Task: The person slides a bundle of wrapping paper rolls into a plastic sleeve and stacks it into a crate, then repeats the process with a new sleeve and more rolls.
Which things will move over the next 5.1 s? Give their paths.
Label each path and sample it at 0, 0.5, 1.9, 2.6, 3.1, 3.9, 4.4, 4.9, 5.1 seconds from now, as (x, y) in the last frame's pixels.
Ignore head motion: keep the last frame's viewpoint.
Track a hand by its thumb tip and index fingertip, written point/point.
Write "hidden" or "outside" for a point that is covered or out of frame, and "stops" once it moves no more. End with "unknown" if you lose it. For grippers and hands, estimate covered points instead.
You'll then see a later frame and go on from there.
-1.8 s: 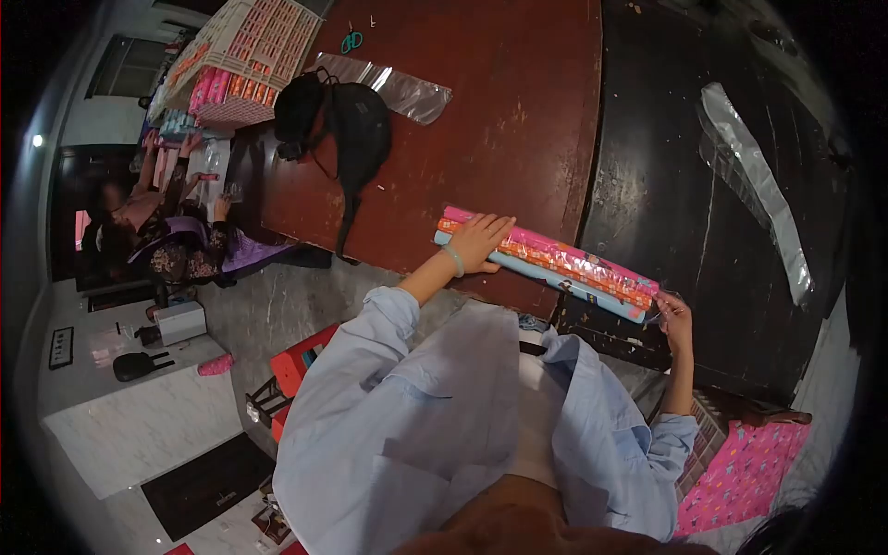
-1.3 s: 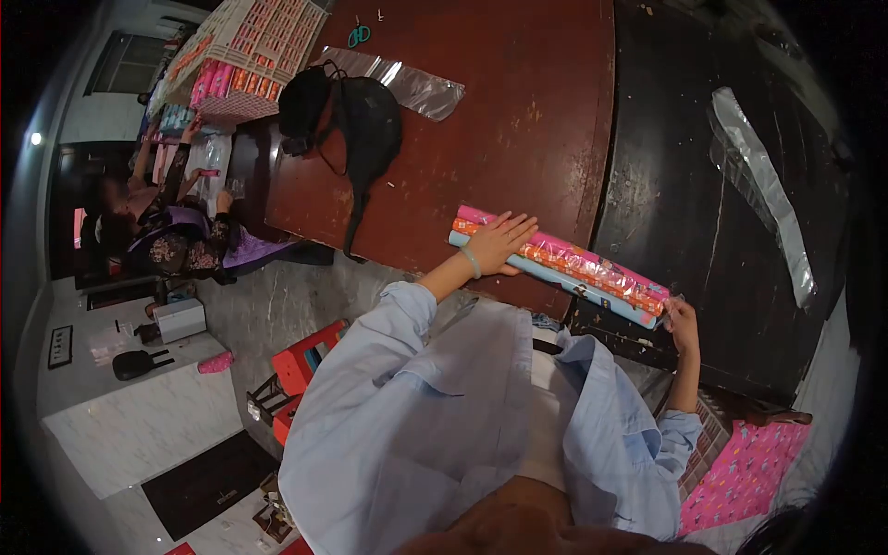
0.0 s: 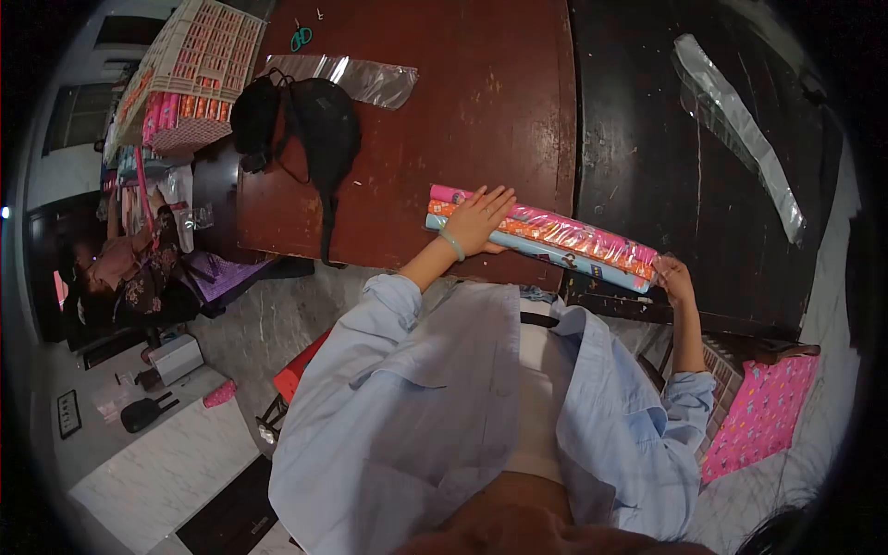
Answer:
right hand: (654, 259)/(651, 266) (653, 256)/(651, 260) (659, 271)/(652, 270) (653, 266)/(650, 272) (652, 271)/(649, 274) (656, 285)/(650, 285) (652, 280)/(649, 283) stops

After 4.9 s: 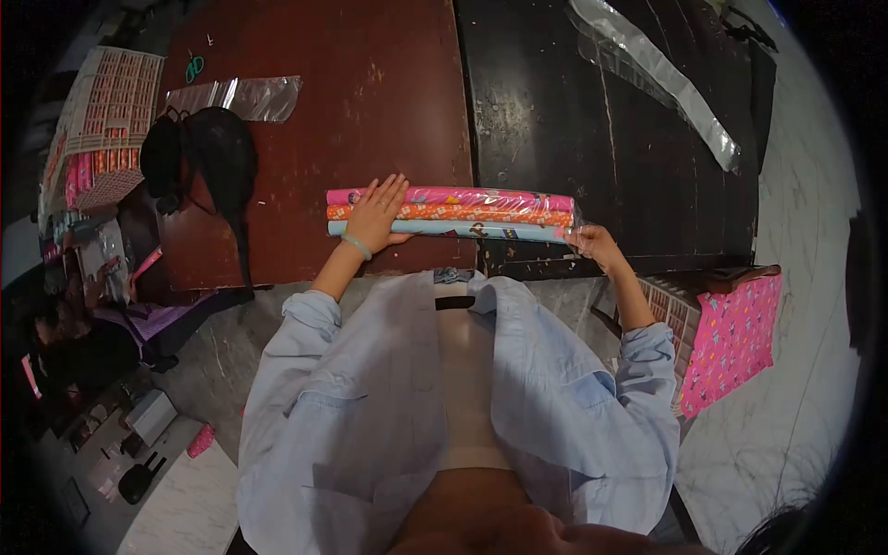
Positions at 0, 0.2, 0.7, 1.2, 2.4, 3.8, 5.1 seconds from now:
right hand: (565, 238)/(568, 242) (566, 238)/(566, 242) (564, 236)/(572, 244) (566, 237)/(573, 246) (605, 237)/(597, 225) (588, 236)/(575, 224) (612, 225)/(591, 217)

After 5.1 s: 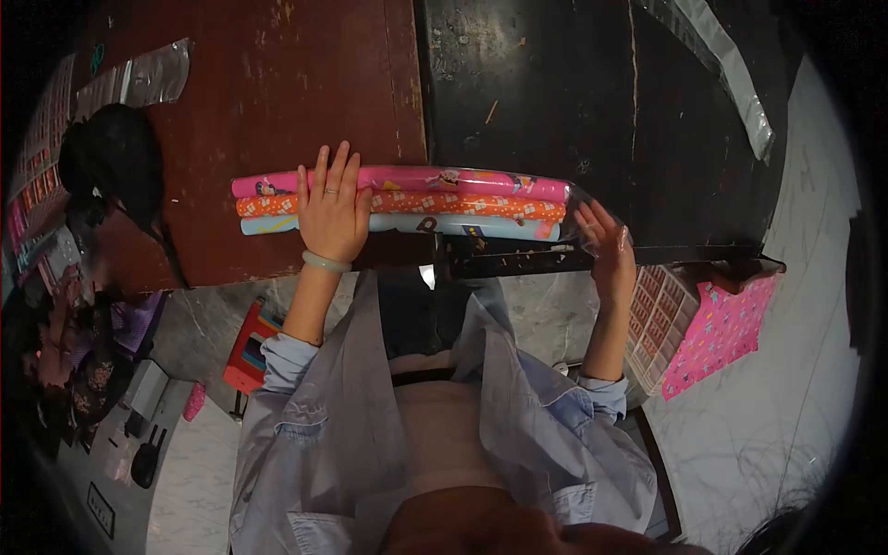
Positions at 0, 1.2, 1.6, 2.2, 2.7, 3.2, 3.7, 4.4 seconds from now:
right hand: (625, 228)/(594, 203) (572, 220)/(580, 200) (585, 218)/(579, 208) (568, 221)/(568, 222) (567, 214)/(566, 223) (569, 216)/(566, 221) (567, 222)/(564, 220) (617, 226)/(612, 218)

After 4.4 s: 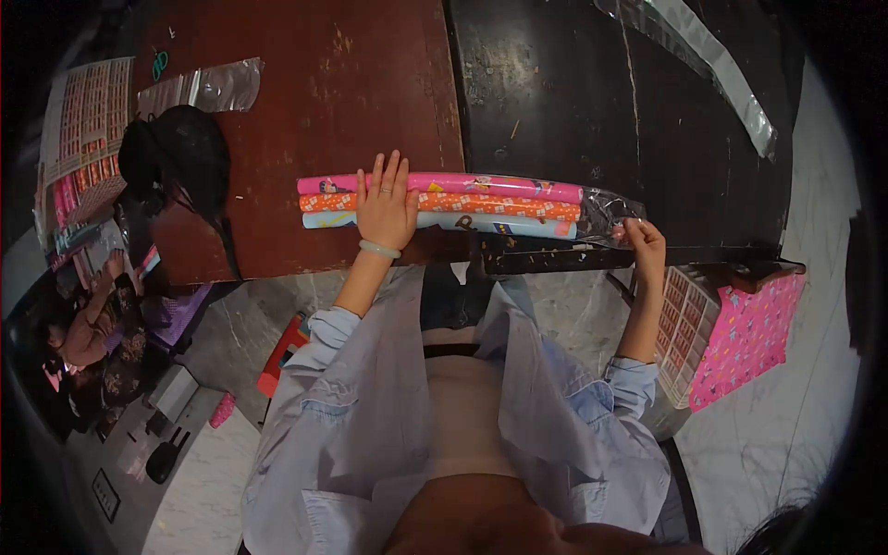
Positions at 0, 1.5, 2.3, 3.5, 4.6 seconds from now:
bundle of wrapping paper rolls in a clear plastic sleeve: (440, 203) (455, 203) (437, 203) (466, 232) (499, 232)
left hand: (416, 190)/(404, 161) (415, 190)/(404, 161) (414, 191)/(402, 162) (408, 203)/(409, 161) (490, 258)/(508, 194)
right hand: (629, 223)/(624, 218) (555, 212)/(576, 178) (589, 216)/(592, 183) (588, 286)/(609, 265) (600, 281)/(619, 260)

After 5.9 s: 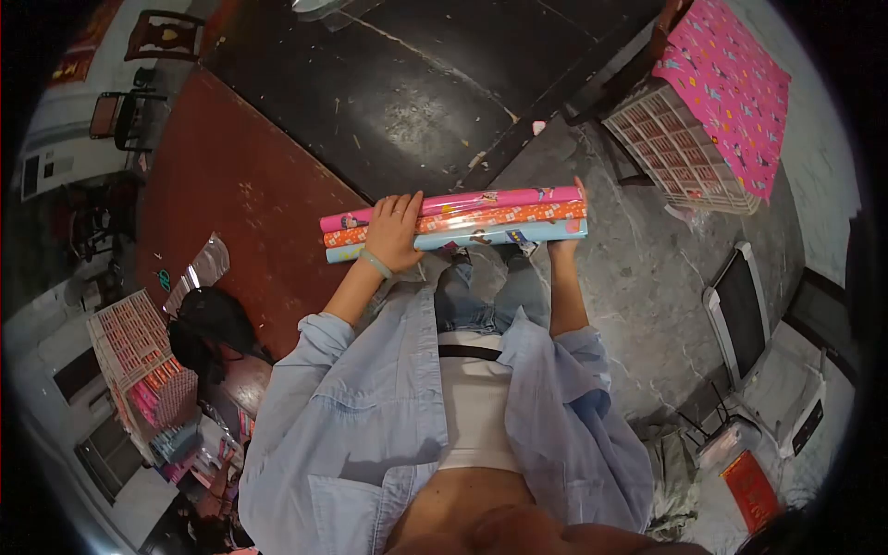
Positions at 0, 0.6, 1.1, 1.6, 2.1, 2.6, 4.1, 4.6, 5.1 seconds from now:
bundle of wrapping paper rolls in a clear plastic sleeve: (455, 221) (713, 330) (756, 340) (770, 276) (730, 180) (708, 143) (698, 135) (683, 135) (690, 138)
left hand: (421, 242)/(422, 192) (688, 319)/(725, 293) (738, 323)/(760, 305) (752, 261)/(763, 248) (717, 175)/(726, 161) (689, 128)/(697, 113) (685, 97)/(672, 82) (685, 98)/(673, 83) (693, 98)/(676, 89)
right hand: (569, 199)/(576, 179) (743, 361)/(749, 354) (768, 378)/(772, 379) (789, 322)/(784, 314) (750, 219)/(749, 212) (726, 183)/(726, 175) (715, 164)/(722, 155) (726, 187)/(732, 179) (739, 178)/(735, 172)

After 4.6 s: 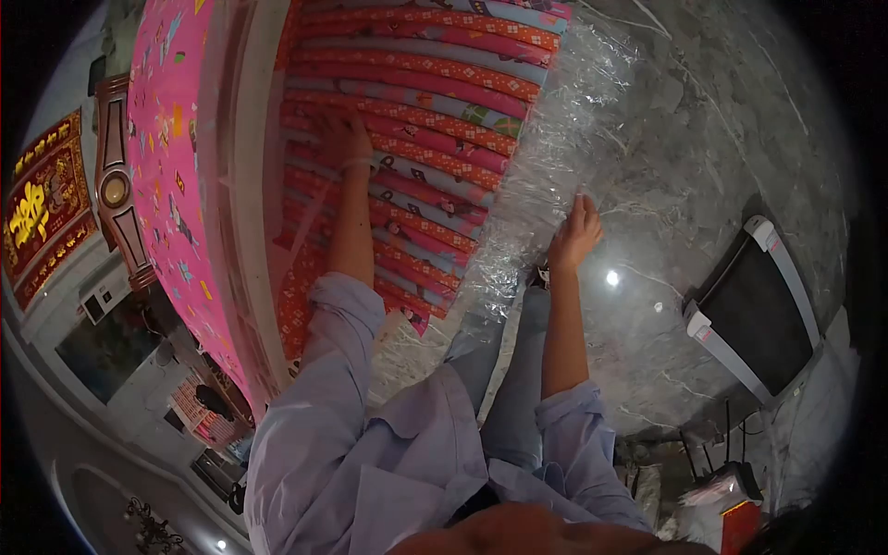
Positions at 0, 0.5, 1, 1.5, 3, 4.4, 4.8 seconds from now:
bundle of wrapping paper rolls in a clear plastic sleeve: (395, 175) (393, 184) (394, 187) (407, 197) hidden hidden hidden
left hand: (353, 107)/(320, 106) (316, 134)/(302, 136) (324, 125)/(311, 132) (348, 134)/(325, 145) (401, 445)/(403, 436) (255, 433)/(253, 432) (224, 415)/(223, 412)
right hand: (574, 212)/(588, 188) (531, 229)/(542, 197) (485, 200)/(507, 168) (494, 150)/(528, 121) (482, 466)/(487, 444) (220, 403)/(221, 398) (195, 376)/(197, 370)

